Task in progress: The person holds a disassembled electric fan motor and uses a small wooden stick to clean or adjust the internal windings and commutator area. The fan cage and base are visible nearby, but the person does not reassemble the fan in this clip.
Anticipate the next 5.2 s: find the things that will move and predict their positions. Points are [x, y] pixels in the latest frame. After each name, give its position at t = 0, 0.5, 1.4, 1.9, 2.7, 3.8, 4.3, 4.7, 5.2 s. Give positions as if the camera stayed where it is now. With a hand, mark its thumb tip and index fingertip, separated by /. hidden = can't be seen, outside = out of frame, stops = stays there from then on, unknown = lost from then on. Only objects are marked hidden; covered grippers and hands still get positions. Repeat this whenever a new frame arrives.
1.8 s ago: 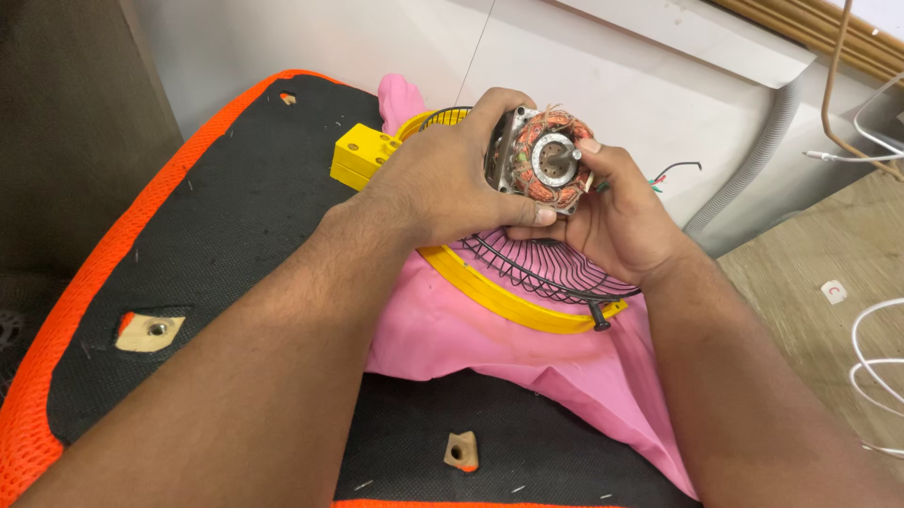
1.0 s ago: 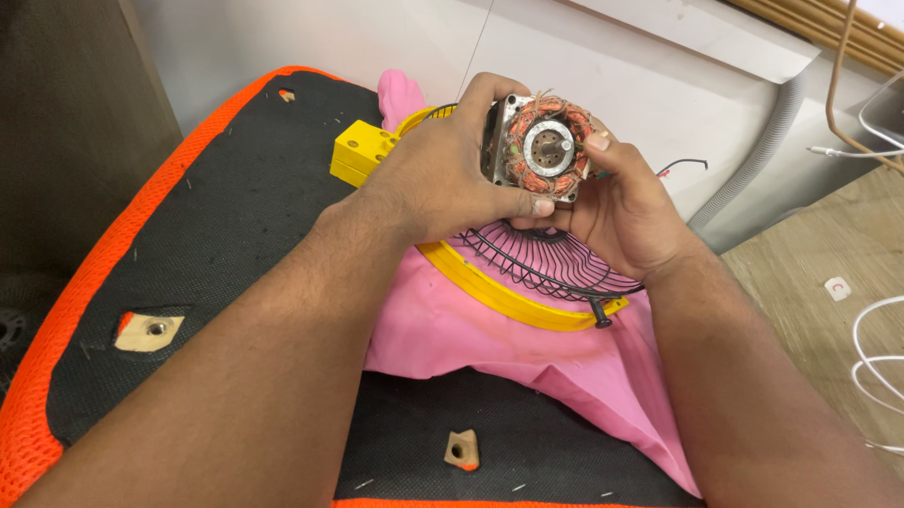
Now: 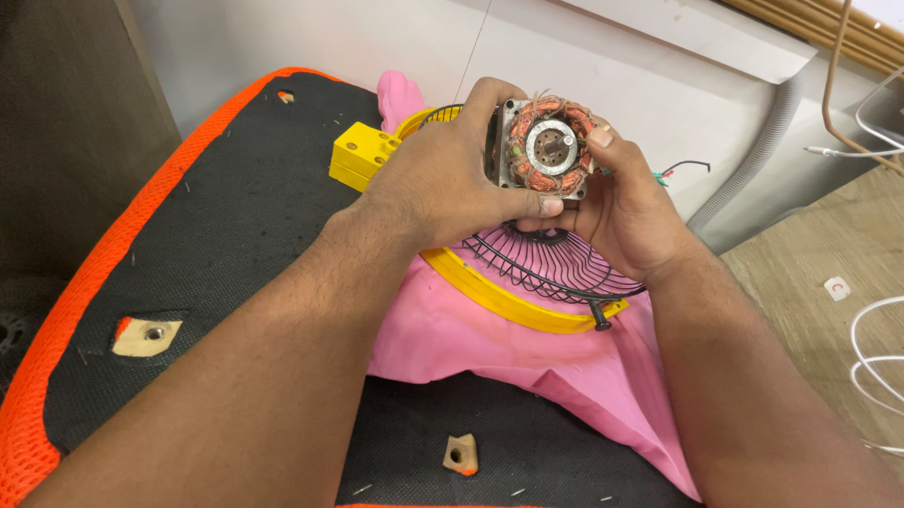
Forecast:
round metal motor end cover: hidden hidden [537, 196] [536, 204] [537, 205] [527, 209] [523, 201] [522, 204] [525, 211]
left hand: [553, 217]/[514, 102] [555, 221]/[519, 90] [560, 154]/[483, 76] [555, 144]/[519, 145] [553, 138]/[515, 142] [533, 125]/[493, 124] [526, 119]/[499, 97] [546, 112]/[493, 86] [553, 122]/[528, 119]
right hand: [598, 126]/[534, 125] [599, 124]/[542, 115] [599, 122]/[543, 110] [597, 120]/[533, 135] [595, 114]/[539, 123] [585, 119]/[520, 140] [582, 119]/[529, 115] [581, 134]/[546, 100] [587, 127]/[534, 111]

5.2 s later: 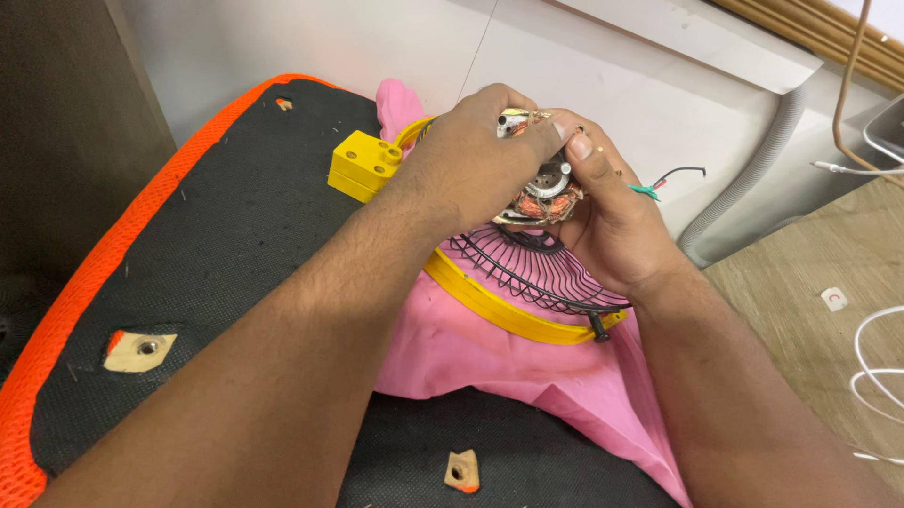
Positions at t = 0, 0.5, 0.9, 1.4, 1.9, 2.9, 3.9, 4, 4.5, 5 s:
fan motor stator with copper windings: [537, 169] [534, 165] [487, 124] [491, 152] [493, 165] [486, 157] [480, 151] [478, 150] [477, 149] [472, 143]
round metal motor end cover: [523, 219] [528, 215] [544, 163] [528, 160] [536, 174] [568, 149] [547, 235] [543, 236] [544, 231] [527, 243]
left hand: [551, 130]/[526, 127] [556, 125]/[518, 123] [513, 105]/[469, 71] [515, 157]/[481, 101] [494, 186]/[484, 109] [488, 177]/[480, 103] [472, 169]/[494, 120] [477, 169]/[503, 120] [488, 187]/[494, 114] [459, 126]/[454, 96]
right hand: [585, 137]/[532, 119] [585, 133]/[521, 129] [600, 173]/[593, 135] [540, 204]/[543, 170] [542, 200]/[542, 196] [602, 146]/[536, 154] [564, 175]/[536, 185] [557, 176]/[535, 168] [553, 163]/[538, 159] [520, 179]/[512, 164]

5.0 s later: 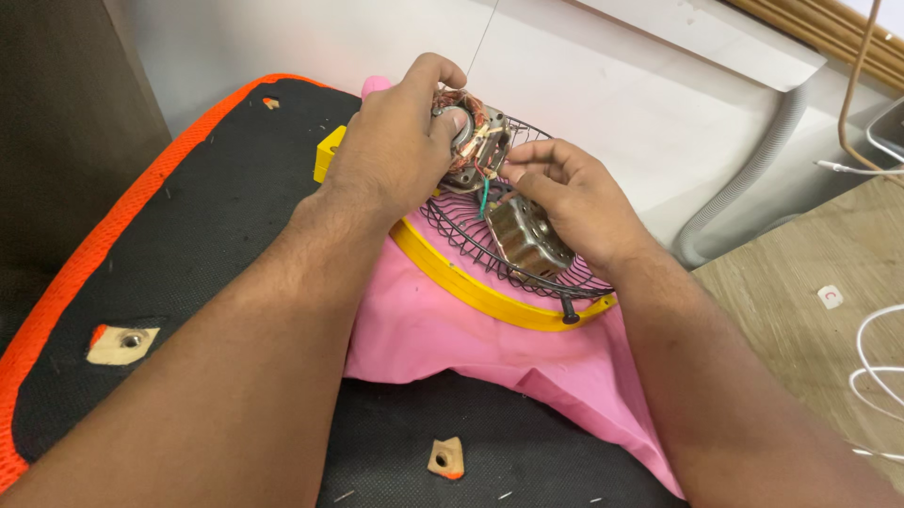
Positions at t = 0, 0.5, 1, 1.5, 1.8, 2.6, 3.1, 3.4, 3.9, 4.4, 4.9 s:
left hand: [452, 121]/[447, 91] [449, 123]/[454, 86] [473, 187]/[491, 136] [479, 171]/[492, 139] [483, 182]/[482, 154] [469, 177]/[474, 174] [474, 173]/[476, 166] [476, 182]/[474, 172] [476, 187]/[476, 172] [469, 176]/[477, 170] [473, 175]/[476, 166]
right hand: [515, 174]/[507, 159] [492, 184]/[501, 131] [486, 192]/[499, 173] [476, 175]/[498, 147] [488, 155]/[491, 169] [517, 185]/[505, 196] [503, 175]/[497, 169] [492, 190]/[499, 178] [493, 187]/[500, 184] [507, 188]/[510, 177] [495, 172]/[504, 174]

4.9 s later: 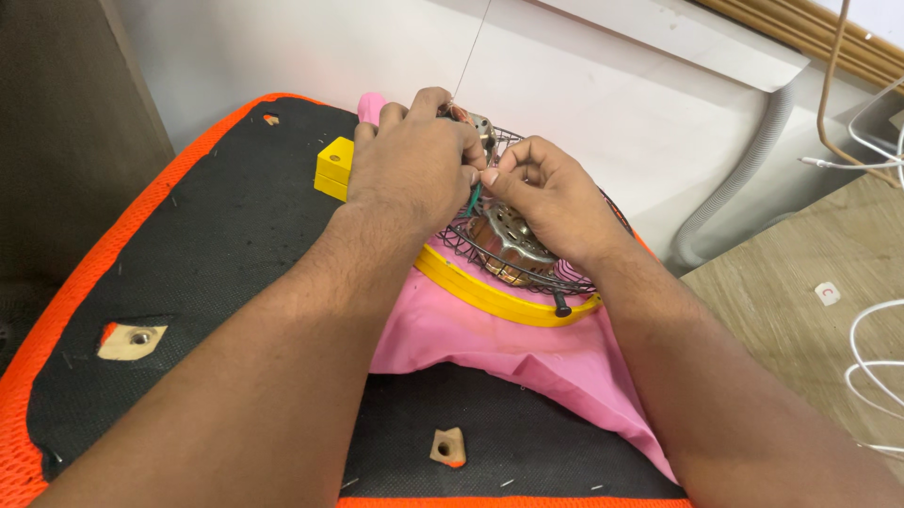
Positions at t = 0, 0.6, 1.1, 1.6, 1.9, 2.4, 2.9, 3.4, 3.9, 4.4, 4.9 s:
right hand: [489, 176]/[498, 178] [491, 179]/[493, 188] [504, 178]/[503, 186] [491, 176]/[493, 193] [495, 177]/[498, 192] [512, 169]/[513, 184] [508, 180]/[511, 187] [500, 184]/[503, 191] [514, 173]/[505, 186] [514, 163]/[495, 181] [488, 179]/[478, 182]

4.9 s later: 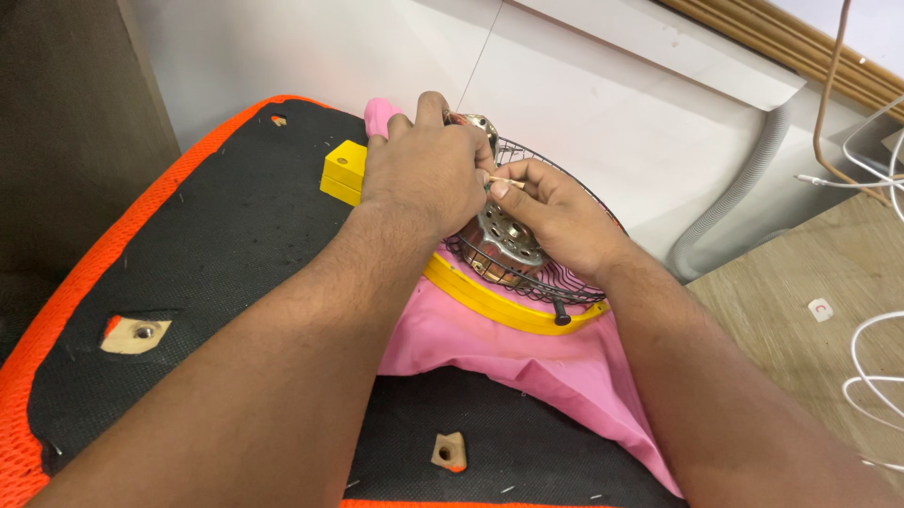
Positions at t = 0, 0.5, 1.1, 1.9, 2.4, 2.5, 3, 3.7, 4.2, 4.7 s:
left hand: [482, 183]/[476, 174] [489, 184]/[471, 177] [472, 178]/[476, 175] [478, 182]/[479, 175] [473, 180]/[476, 177] [471, 180]/[477, 175] [475, 181]/[478, 178] [478, 181]/[478, 181] [469, 180]/[474, 179] [496, 199]/[506, 156]
right hand: [497, 186]/[487, 188] [519, 173]/[503, 189] [514, 188]/[510, 198] [508, 188]/[511, 197] [526, 175]/[514, 191] [522, 184]/[516, 186] [509, 186]/[519, 197] [507, 195]/[512, 208] [543, 184]/[531, 196] [547, 168]/[540, 181]

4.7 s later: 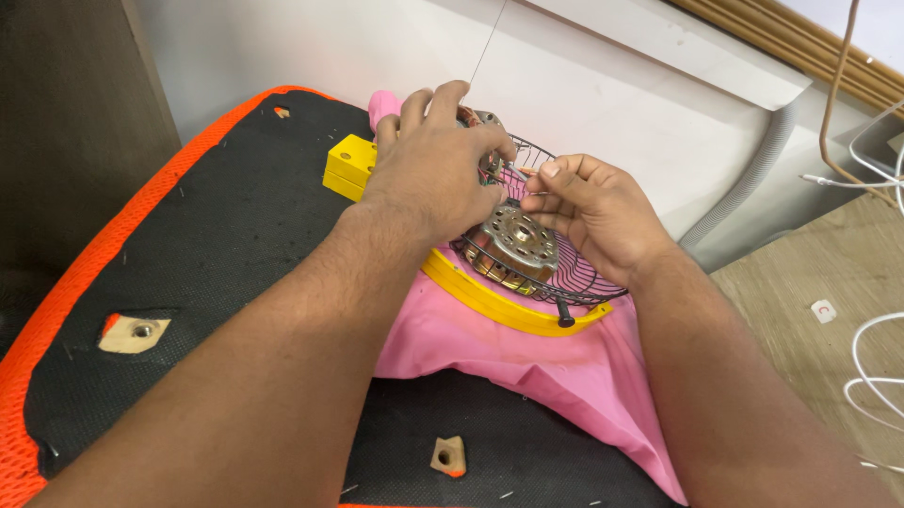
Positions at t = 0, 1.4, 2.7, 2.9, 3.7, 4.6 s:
small cream-colored stick: [520, 174] [525, 163] [530, 166] [534, 162] [525, 174] [555, 157]
left hand: [499, 197]/[510, 153] [476, 160]/[492, 117] [503, 152]/[497, 154] [505, 134]/[504, 136] [481, 212]/[464, 192] [528, 133]/[552, 116]
right hand: [551, 165]/[544, 178] [540, 180]/[526, 165] [550, 180]/[538, 198] [552, 181]/[541, 200] [534, 195]/[525, 212] [568, 168]/[553, 191]

